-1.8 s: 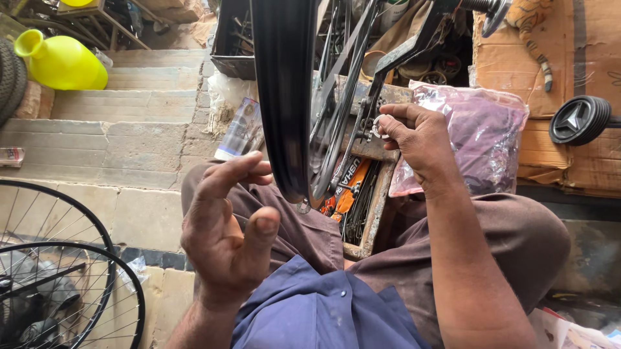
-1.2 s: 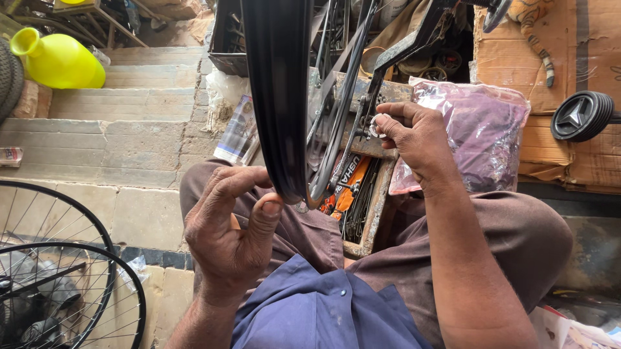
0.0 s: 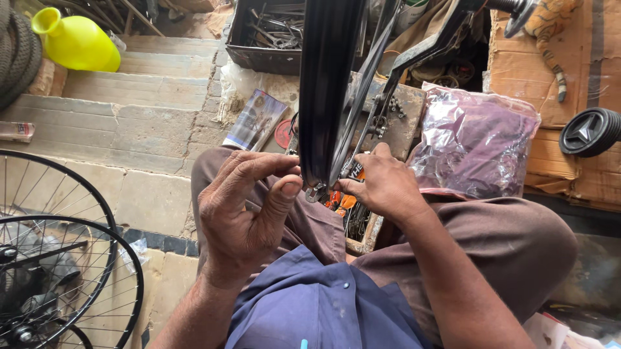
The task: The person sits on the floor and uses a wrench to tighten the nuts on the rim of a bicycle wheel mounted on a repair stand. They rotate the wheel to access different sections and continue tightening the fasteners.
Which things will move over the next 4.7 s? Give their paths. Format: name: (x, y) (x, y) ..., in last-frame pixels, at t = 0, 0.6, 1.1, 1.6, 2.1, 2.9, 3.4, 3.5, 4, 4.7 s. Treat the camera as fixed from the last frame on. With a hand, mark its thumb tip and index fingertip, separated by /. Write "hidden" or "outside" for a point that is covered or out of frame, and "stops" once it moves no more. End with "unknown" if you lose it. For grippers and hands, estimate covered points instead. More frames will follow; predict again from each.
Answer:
black spoked bicycle wheel: (333, 78) (338, 71) (325, 81) (323, 89) (338, 91) (376, 85) (306, 46) (317, 44) (324, 47) (331, 49)
left hand: (302, 178)/(292, 158) (303, 170)/(296, 156) (305, 185)/(293, 159) (298, 188)/(289, 164) (305, 199)/(298, 171) (314, 121)/(297, 105) (315, 208)/(310, 186) (318, 202)/(313, 176) (309, 195)/(305, 179) (315, 194)/(312, 179)
right hand: (337, 185)/(358, 157) (340, 175)/(361, 181) (335, 189)/(361, 183) (411, 112)/(399, 113) (329, 200)/(359, 186) (339, 197)/(357, 170) (340, 192)/(355, 167) stops

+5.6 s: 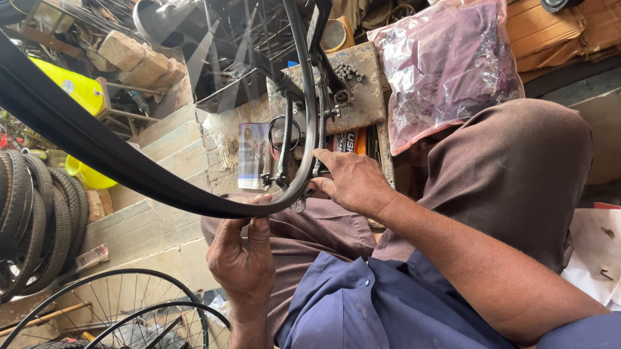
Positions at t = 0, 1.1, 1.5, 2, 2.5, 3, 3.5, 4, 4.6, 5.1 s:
black spoked bicycle wheel: (189, 78) (188, 76) (191, 77) (191, 78) (189, 79) (188, 79) (187, 78) (183, 85) (187, 79) (206, 39)
left hand: (263, 213)/(260, 199) (214, 215)/(212, 185) (234, 203)/(223, 191) (282, 197)/(276, 181) (280, 197)/(273, 184) (235, 215)/(226, 201) (237, 208)/(224, 196) (277, 200)/(272, 186) (268, 155)/(266, 136) (288, 119)/(280, 96)

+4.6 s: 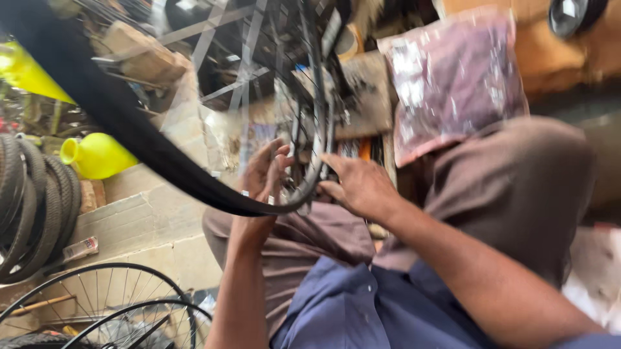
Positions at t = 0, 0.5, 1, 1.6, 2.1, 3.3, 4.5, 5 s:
black spoked bicycle wheel: (209, 78) (231, 39) (253, 41) outside outside outside (282, 21) outside
left hand: (284, 160)/(282, 141) (308, 126)/(298, 102) (301, 105)/(303, 96) (295, 90)/(298, 66) (338, 109)/(317, 76) (329, 117)/(310, 85) (331, 113)/(314, 80) (329, 115)/(313, 80)
right hand: (320, 188)/(322, 157) (322, 184)/(326, 154) (319, 183)/(327, 151) (351, 162)/(350, 119) (373, 241)/(366, 227) (349, 278)/(339, 262) (348, 273)/(339, 261) (357, 264)/(347, 255)

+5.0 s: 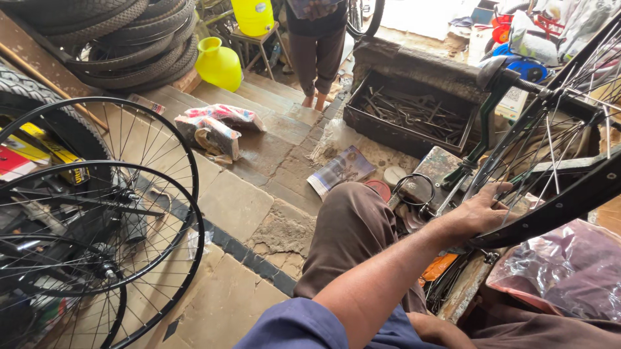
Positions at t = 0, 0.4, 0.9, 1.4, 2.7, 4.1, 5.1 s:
black spoked bicycle wheel: (558, 126) (537, 135) (580, 136) (588, 117) (601, 140) (565, 133) (564, 136)
left hand: (521, 219)/(505, 185) (521, 218)/(510, 185) (527, 224)/(511, 186) (526, 227)/(508, 187) (497, 231)/(505, 194) (527, 233)/(510, 190) (534, 234)/(512, 191)
right hand: (399, 337)/(389, 321) (391, 341)/(381, 326) (401, 340)/(390, 325) (410, 337)/(407, 325) (411, 346)/(398, 340) (410, 333)/(402, 323) (409, 333)/(402, 320)

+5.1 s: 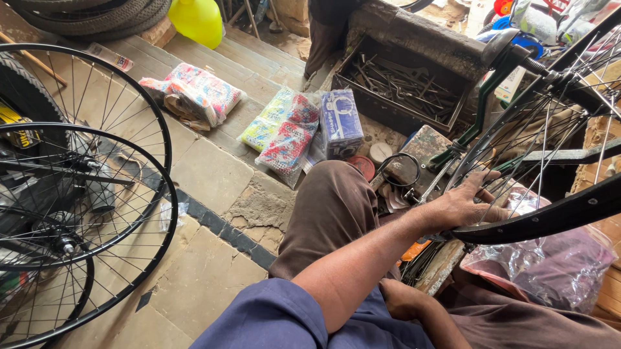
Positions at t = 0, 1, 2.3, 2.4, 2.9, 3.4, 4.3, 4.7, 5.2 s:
black spoked bicycle wheel: (558, 116) (564, 117) (568, 113) (568, 113) (569, 117) (569, 115) (572, 117) (578, 112) (580, 118)
left hand: (512, 217)/(496, 172) (505, 216)/(490, 171) (502, 216)/(489, 172) (501, 215)/(490, 171) (501, 215)/(492, 170) (501, 215)/(491, 171) (500, 218)/(491, 173) (495, 215)/(490, 173) (491, 214)/(488, 175)

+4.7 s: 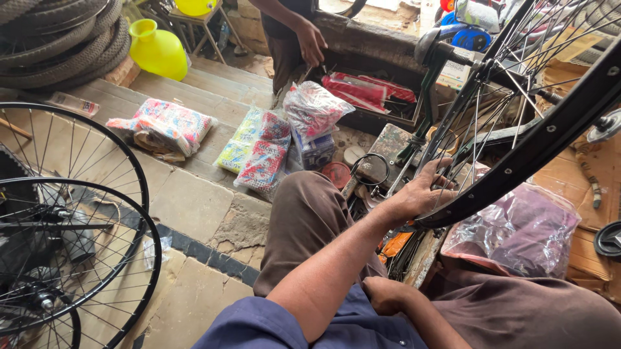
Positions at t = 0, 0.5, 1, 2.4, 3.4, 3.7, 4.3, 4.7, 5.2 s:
black spoked bicycle wheel: (509, 92) (512, 97) (509, 92) (512, 91) (527, 69) (527, 67) (525, 97) (505, 101) (515, 80)
left hand: (457, 196)/(448, 159) (453, 196)/(447, 160) (453, 195)/(447, 159) (457, 194)/(451, 157) (476, 177)/(460, 153) (470, 184)/(456, 157) (451, 205)/(444, 167) (450, 196)/(439, 168) (482, 183)/(468, 182)
right hand: (374, 304)/(368, 301) (372, 304)/(368, 302) (365, 304)/(366, 293) (376, 305)/(370, 302) (368, 290)/(367, 283) (407, 314)/(392, 297) (556, 129)/(529, 122) (508, 120)/(497, 118) (534, 135)/(528, 140)

